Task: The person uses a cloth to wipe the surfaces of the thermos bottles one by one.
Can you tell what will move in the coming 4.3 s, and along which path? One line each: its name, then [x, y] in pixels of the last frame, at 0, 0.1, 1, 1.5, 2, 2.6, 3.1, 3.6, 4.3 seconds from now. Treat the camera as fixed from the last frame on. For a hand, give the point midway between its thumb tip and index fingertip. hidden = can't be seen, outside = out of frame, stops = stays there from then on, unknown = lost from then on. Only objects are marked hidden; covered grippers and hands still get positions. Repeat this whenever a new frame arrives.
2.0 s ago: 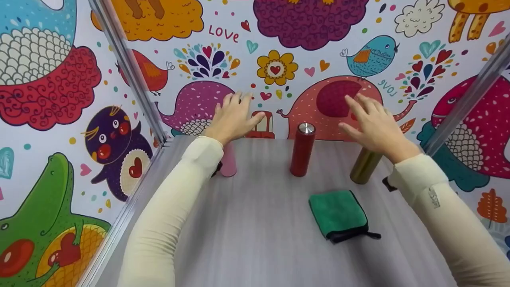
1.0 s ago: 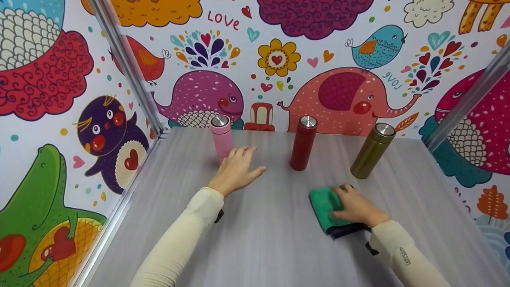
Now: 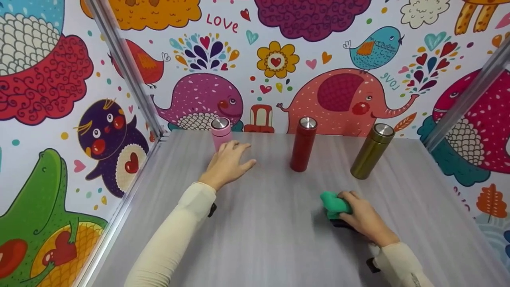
green cloth with black trim: [335, 207] [338, 204] [341, 206] [335, 195] [323, 180] [307, 170] [298, 175] [294, 191] [296, 190]
pink thermos bottle: [222, 140] [222, 140] [226, 142] [250, 149] [283, 177] [292, 176] [285, 170] [287, 165] [288, 173]
left hand: [252, 156] [248, 148] [229, 128] [252, 138] [289, 167] [295, 166] [295, 165] [294, 169] [290, 168]
right hand: [337, 210] [339, 207] [345, 209] [340, 196] [328, 184] [307, 173] [294, 177] [291, 192] [294, 189]

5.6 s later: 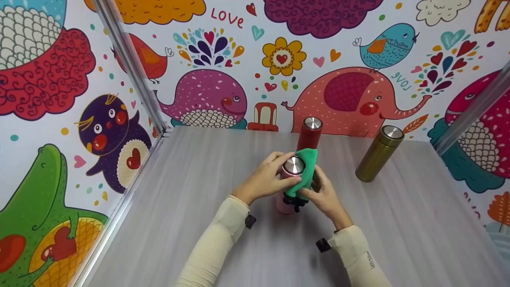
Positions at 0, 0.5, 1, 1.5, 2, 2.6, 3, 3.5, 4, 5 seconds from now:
green cloth with black trim: [304, 174] [299, 198] [301, 188] [308, 166] [304, 176] [299, 198] [301, 190] [307, 169] [305, 179] [302, 186]
right hand: [302, 178] [297, 195] [301, 185] [308, 170] [304, 178] [298, 196] [300, 186] [307, 172] [304, 180] [302, 183]

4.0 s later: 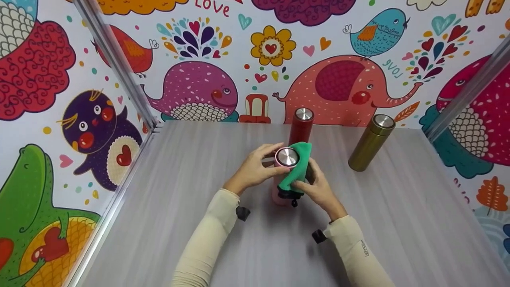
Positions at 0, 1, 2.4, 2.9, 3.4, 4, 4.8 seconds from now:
green cloth with black trim: [296, 171] [294, 177] [290, 191] [292, 178] [296, 164] [287, 161] [299, 161]
pink thermos bottle: [283, 178] [281, 175] [279, 176] [278, 176] [278, 180] [277, 189] [278, 181]
right hand: [296, 172] [294, 175] [288, 188] [291, 178] [298, 165] [283, 175] [296, 174]

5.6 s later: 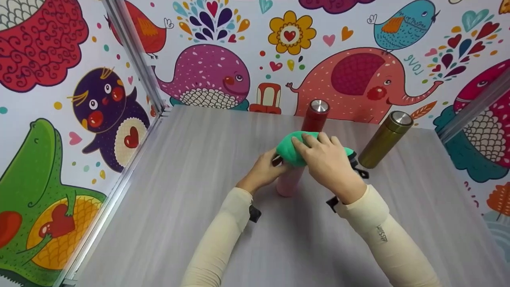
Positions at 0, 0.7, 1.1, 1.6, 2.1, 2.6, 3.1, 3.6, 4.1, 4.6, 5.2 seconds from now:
green cloth with black trim: [296, 148] [304, 153] [298, 147] [319, 165] [351, 169] [352, 168] [334, 169] [329, 184] [334, 175] stops
pink thermos bottle: [289, 175] [288, 178] [290, 176] [292, 169] [288, 152] [274, 156] [274, 157] [270, 151] [272, 157] [269, 154] [271, 158]
left hand: [294, 157] [291, 155] [294, 158] [294, 155] [259, 144] [237, 152] [237, 154] [231, 150] [233, 157] stops
right hand: [300, 155] [295, 164] [301, 157] [323, 169] [358, 170] [357, 169] [336, 170] [332, 183] [338, 177] [332, 174] [338, 175]

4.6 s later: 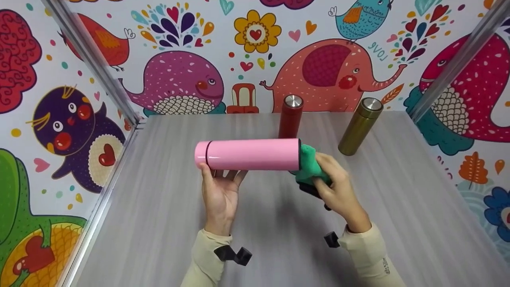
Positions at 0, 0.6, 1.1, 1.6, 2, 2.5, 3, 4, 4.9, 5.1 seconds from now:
green cloth with black trim: [309, 167] [309, 166] [313, 171] [308, 184] [314, 188] [317, 190] [315, 197] [310, 199] [312, 205] [313, 204]
pink thermos bottle: [248, 155] [250, 159] [252, 157] [246, 158] [226, 141] [196, 122] [193, 128] stops
left hand: [208, 159] [210, 161] [211, 162] [206, 164] [193, 140] [180, 105] [181, 111] [188, 134] [228, 168] [254, 139]
right hand: [311, 167] [316, 167] [313, 169] [312, 184] [320, 187] [321, 190] [320, 196] [315, 198] [317, 204] [318, 205]

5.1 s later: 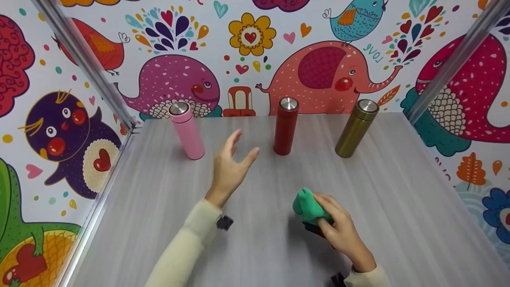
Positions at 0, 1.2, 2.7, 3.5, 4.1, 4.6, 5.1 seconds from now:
green cloth with black trim: [309, 208] [321, 209] [289, 164] [283, 184] [285, 170] [292, 157] [286, 161]
red thermos bottle: [285, 127] [283, 131] [269, 173] stops
left hand: [249, 143] [286, 113] [274, 158] stops
right hand: [315, 208] [326, 209] [288, 162] [278, 181] [280, 170] [287, 160] [281, 164]

